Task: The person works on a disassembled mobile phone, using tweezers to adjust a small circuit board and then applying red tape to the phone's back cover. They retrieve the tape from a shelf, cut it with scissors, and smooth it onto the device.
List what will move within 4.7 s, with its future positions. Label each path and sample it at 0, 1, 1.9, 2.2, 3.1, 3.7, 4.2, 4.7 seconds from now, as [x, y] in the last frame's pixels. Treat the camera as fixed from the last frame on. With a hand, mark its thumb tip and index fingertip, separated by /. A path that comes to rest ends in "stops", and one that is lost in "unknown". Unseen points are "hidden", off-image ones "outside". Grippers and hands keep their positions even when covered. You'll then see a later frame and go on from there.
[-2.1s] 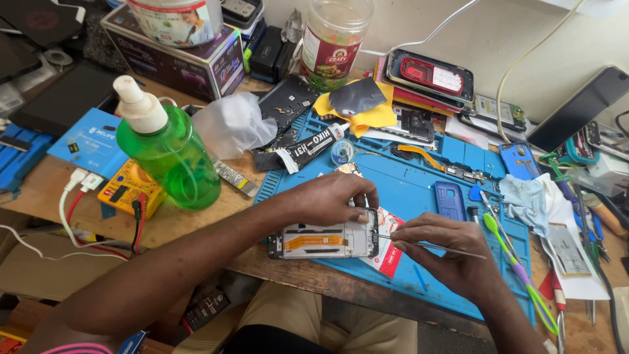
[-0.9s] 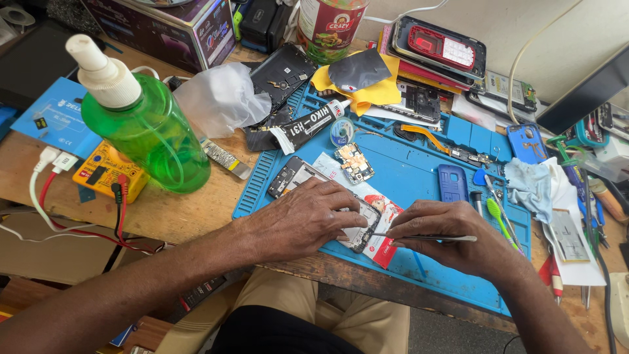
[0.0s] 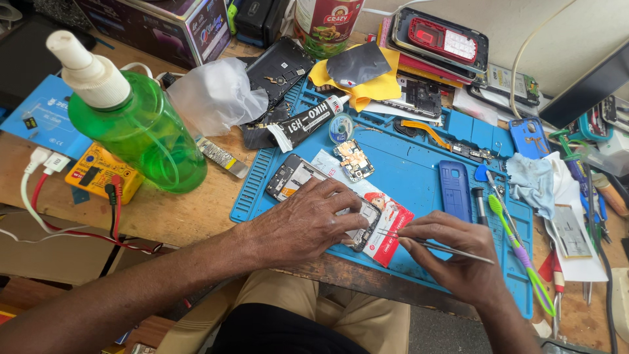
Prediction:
phone chassis with orange flex cable: [323, 202] [318, 189] [326, 202] [347, 201] [462, 295] [430, 274] [384, 333] [306, 304]
metal tweezers: [436, 247] [418, 245] [425, 253] [478, 254] [411, 228] stops
small circuit board with copper shield: [354, 160] [354, 160] [354, 160] [354, 160] [354, 160] [354, 160] [354, 160] [362, 219]
left hand: [346, 246]/[366, 225] [339, 233]/[357, 219] [347, 246]/[365, 226] [352, 244]/[382, 199] [491, 345]/[516, 272] [487, 340]/[516, 260] [383, 277]/[391, 246] [276, 269]/[286, 228]
right hand: [405, 243]/[403, 233] [389, 237]/[386, 222] [398, 243]/[395, 232] [447, 241]/[445, 227] [541, 289]/[529, 271] [507, 278]/[489, 250] [448, 236]/[432, 219] [350, 240]/[373, 180]

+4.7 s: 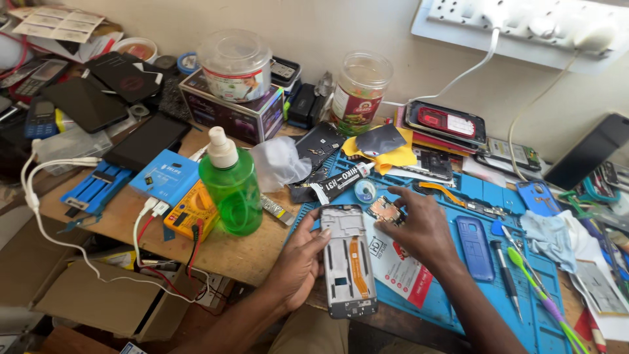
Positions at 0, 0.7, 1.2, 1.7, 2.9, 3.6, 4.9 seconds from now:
phone chassis with orange flex cable: [348, 261] [411, 230] [438, 184] [429, 183] [425, 175] stops
small circuit board with copper shield: [385, 211] [458, 191] [462, 133] [439, 147] [442, 140] [427, 143] [430, 143]
left hand: [329, 230]/[333, 210] [403, 194]/[407, 182] [430, 149]/[438, 147] [420, 152]/[431, 150] [411, 147]/[421, 141] [411, 144]/[417, 139] [425, 151]/[423, 130]
right hand: [377, 225]/[391, 185] [476, 197]/[474, 172] [475, 132]/[475, 121] [454, 143]/[452, 136] [451, 142]/[459, 124] [435, 146]/[443, 132] [454, 150]/[450, 148]

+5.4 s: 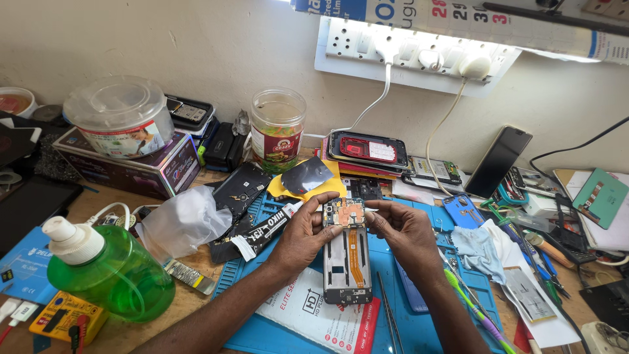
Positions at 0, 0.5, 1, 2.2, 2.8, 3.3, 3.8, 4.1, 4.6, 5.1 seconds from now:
phone chassis with orange flex cable: [347, 253] [345, 250] [338, 251] [337, 258] [337, 261] [338, 260] [337, 259] [338, 261] [337, 273] [324, 266]
small circuit board with copper shield: [344, 213] [339, 210] [335, 213] [337, 220] [338, 222] [338, 221] [338, 222] [337, 225] [339, 236] [317, 225]
left hand: [340, 229]/[335, 196] [336, 224]/[331, 194] [333, 228]/[328, 192] [312, 208]/[328, 212] [320, 214]/[331, 215] [312, 210]/[327, 215] [315, 213]/[330, 214] [327, 222]/[334, 215] [333, 233]/[339, 228] [318, 222]/[325, 214]
right hand: [368, 218]/[367, 204] [366, 227]/[360, 219] [358, 240]/[350, 236] [345, 235]/[356, 201] [351, 224]/[354, 203] [348, 226]/[351, 203] [354, 221]/[354, 204] [351, 224]/[353, 205] [347, 221]/[344, 217] [324, 227]/[323, 206]

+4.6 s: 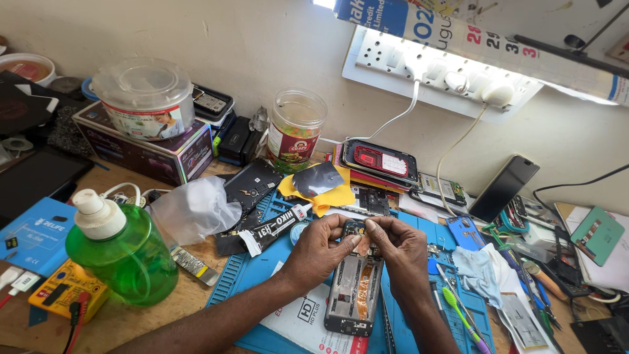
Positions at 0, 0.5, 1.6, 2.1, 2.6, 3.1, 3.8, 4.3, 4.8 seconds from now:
phone chassis with orange flex cable: [356, 278] [346, 270] [348, 251] [349, 251] [343, 243] [354, 261] stops
small circuit board with copper shield: [361, 241] [342, 227] hidden hidden [339, 212] [348, 226] stops
left hand: [357, 238]/[362, 233] [343, 225]/[348, 218] [322, 209]/[326, 207] [324, 208]/[328, 205] [331, 209]/[341, 210] [340, 226]/[346, 224] [338, 224]/[347, 225] [335, 223]/[346, 220] [335, 224]/[344, 221]
right hand: [369, 227]/[365, 223] [351, 230]/[352, 210] [369, 223]/[327, 220] [370, 223]/[326, 225] [328, 241]/[346, 197] [366, 224]/[363, 218] [380, 223]/[372, 216] [376, 232]/[370, 221] [375, 229]/[370, 216]

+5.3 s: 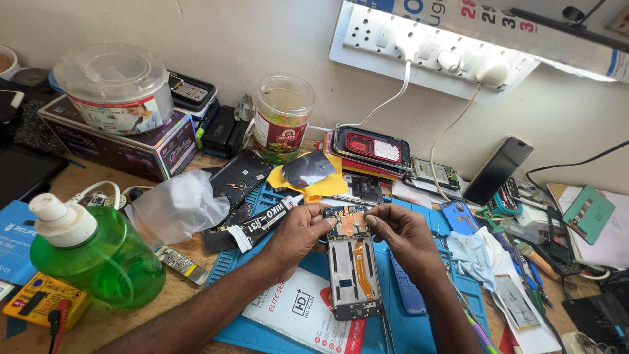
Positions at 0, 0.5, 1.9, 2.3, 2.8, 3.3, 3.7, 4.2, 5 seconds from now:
phone chassis with orange flex cable: [352, 263] [353, 261] [354, 263] [354, 262] [339, 271] stops
small circuit board with copper shield: [347, 223] [348, 222] [349, 224] [350, 223] [335, 231] stops
right hand: [369, 220]/[365, 215] [372, 219]/[368, 207] [371, 225]/[370, 206] [372, 225]/[370, 206] [357, 231]/[354, 214] [356, 227]/[354, 213] [357, 227]/[353, 216] [357, 228]/[353, 215] [354, 231]/[351, 216]

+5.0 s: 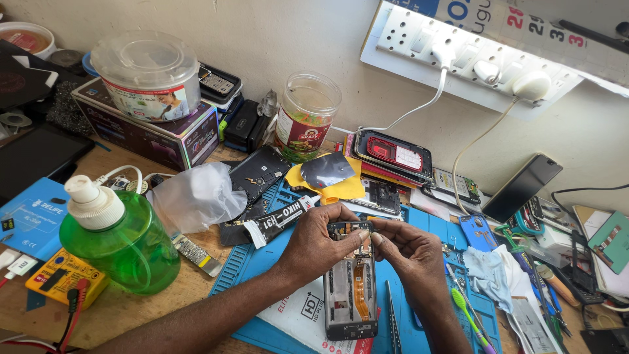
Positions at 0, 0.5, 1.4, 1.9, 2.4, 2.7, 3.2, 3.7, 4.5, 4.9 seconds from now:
phone chassis with orange flex cable: [351, 280] [351, 280] [349, 282] [347, 282] [347, 281] [347, 281] [348, 279] [348, 279] [346, 279] [373, 272]

